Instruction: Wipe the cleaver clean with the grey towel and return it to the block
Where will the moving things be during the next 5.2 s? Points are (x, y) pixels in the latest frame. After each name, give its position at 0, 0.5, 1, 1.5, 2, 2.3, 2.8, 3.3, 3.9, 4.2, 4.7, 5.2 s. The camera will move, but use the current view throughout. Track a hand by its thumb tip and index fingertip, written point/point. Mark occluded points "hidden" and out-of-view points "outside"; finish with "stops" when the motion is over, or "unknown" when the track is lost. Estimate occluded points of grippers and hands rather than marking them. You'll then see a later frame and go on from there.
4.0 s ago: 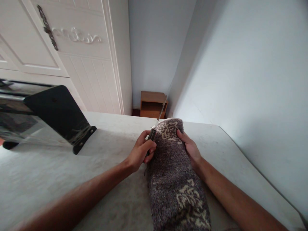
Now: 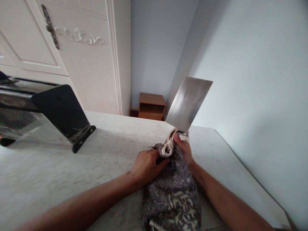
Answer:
steel cleaver with black handle: (185, 110) (193, 107) (197, 111) (190, 119) (183, 122) (180, 124) (170, 124) (159, 117) (172, 124) (171, 127) (170, 127) (166, 126)
grey patterned towel: (172, 187) (172, 187) (173, 189) (172, 189) (173, 185) (173, 183) (173, 182) (172, 181) (173, 171) (175, 156) (175, 155) (173, 158)
left hand: (167, 159)/(161, 159) (167, 158)/(162, 154) (168, 160)/(167, 148) (165, 159)/(162, 152) (162, 161)/(158, 162) (164, 158)/(158, 160) (163, 153)/(158, 157) (159, 144)/(153, 151) (160, 147)/(155, 151) (159, 147)/(155, 151) (156, 146)/(153, 148) (153, 138)/(149, 132)
right hand: (173, 134)/(171, 139) (164, 149)/(166, 143) (162, 154)/(164, 151) (165, 149)/(165, 144) (174, 135)/(170, 135) (177, 131)/(171, 136) (184, 127)/(171, 137) (177, 142)/(175, 141) (181, 134)/(180, 134) (188, 128)/(187, 129) (189, 127)/(189, 127) (187, 129)/(187, 128)

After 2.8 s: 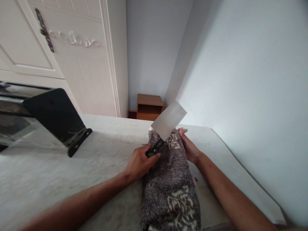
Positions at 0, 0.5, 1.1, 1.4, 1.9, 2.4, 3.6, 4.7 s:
steel cleaver with black handle: (166, 125) (155, 119) (168, 125) (167, 128) (166, 128) (162, 127) (156, 126) (179, 119)
grey patterned towel: (170, 182) (169, 182) (170, 172) (172, 156) (172, 156) (170, 158) (167, 167) (168, 164)
left hand: (160, 154)/(155, 158) (156, 145)/(150, 153) (156, 148)/(152, 152) (155, 148)/(152, 152) (152, 147)/(150, 149) (149, 139)/(145, 134) (144, 132)/(140, 127) (179, 110)/(168, 108)
right hand: (180, 128)/(167, 138) (173, 142)/(171, 141) (178, 134)/(177, 134) (185, 129)/(183, 129) (185, 127)/(185, 127) (183, 130)/(184, 129) (178, 133)/(178, 131) (180, 133)/(178, 131)

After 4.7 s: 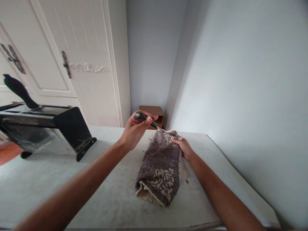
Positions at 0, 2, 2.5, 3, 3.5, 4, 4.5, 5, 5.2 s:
steel cleaver with black handle: (155, 124) outside outside (6, 96) (30, 107) (39, 110) (38, 109) (35, 101) (35, 101)
grey patterned towel: (160, 167) (163, 156) (163, 158) (162, 154) (162, 156) (162, 158) (162, 159) (163, 165) (162, 166)
right hand: (170, 138)/(170, 137) (170, 143)/(170, 145) (169, 143)/(171, 144) (169, 142)/(170, 145) (168, 143)/(170, 145) (168, 143)/(171, 144) (168, 142)/(170, 143) (168, 142)/(169, 142) (168, 141)/(169, 140)

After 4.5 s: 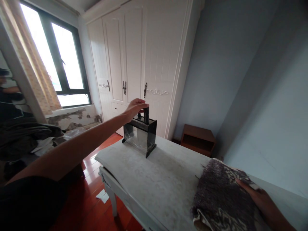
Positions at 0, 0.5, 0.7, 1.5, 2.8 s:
grey patterned towel: (222, 196) (223, 204) (225, 205) (228, 207) outside
left hand: (149, 105)/(146, 103) (153, 121)/(155, 122) (182, 170)/(186, 171) (210, 202)/(216, 195) (203, 182)/(199, 187)
right hand: (236, 178)/(236, 182) (236, 178)/(235, 180) (237, 177)/(235, 176) (238, 182)/(234, 177) outside

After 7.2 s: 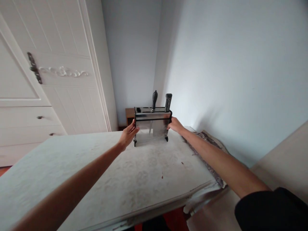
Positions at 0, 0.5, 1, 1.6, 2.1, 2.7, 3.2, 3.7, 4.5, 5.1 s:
steel cleaver with black handle: (167, 107) (187, 106) (200, 108) (199, 108) (199, 105) stops
black and clear knife block: (153, 125) (172, 122) (183, 123) (184, 122) (180, 122) stops
left hand: (142, 128)/(139, 120) (161, 126)/(155, 118) (173, 125)/(167, 118) (172, 132)/(168, 122) (140, 142)/(140, 147) (118, 143)/(120, 146) (119, 142)/(117, 148) (117, 142)/(114, 149) (120, 144)/(117, 150) (124, 144)/(121, 155)
right hand: (167, 127)/(165, 122) (185, 125)/(182, 121) (195, 126)/(194, 123) (198, 125)/(199, 119) (166, 139)/(162, 137) (134, 151)/(127, 152) (131, 151)/(124, 152) (130, 153)/(122, 154) (130, 153)/(123, 154) (124, 147)/(123, 148)

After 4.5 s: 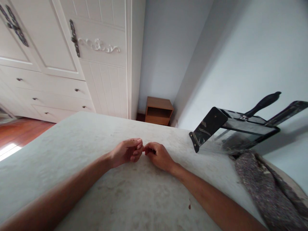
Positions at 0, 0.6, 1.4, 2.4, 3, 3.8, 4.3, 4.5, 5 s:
left hand: (142, 142)/(137, 148) (147, 144)/(141, 155) (147, 146)/(143, 155) (147, 146)/(142, 154) (149, 145)/(142, 154) (150, 146)/(142, 156) (151, 145)/(143, 154) (149, 145)/(140, 157) (151, 143)/(142, 156)
right hand: (151, 154)/(143, 153) (147, 147)/(145, 147) (147, 147)/(145, 147) (147, 147)/(146, 146) (147, 147)/(146, 148) (148, 148)/(146, 147) (147, 147)/(146, 146) (149, 143)/(150, 144) (152, 149)/(150, 147)

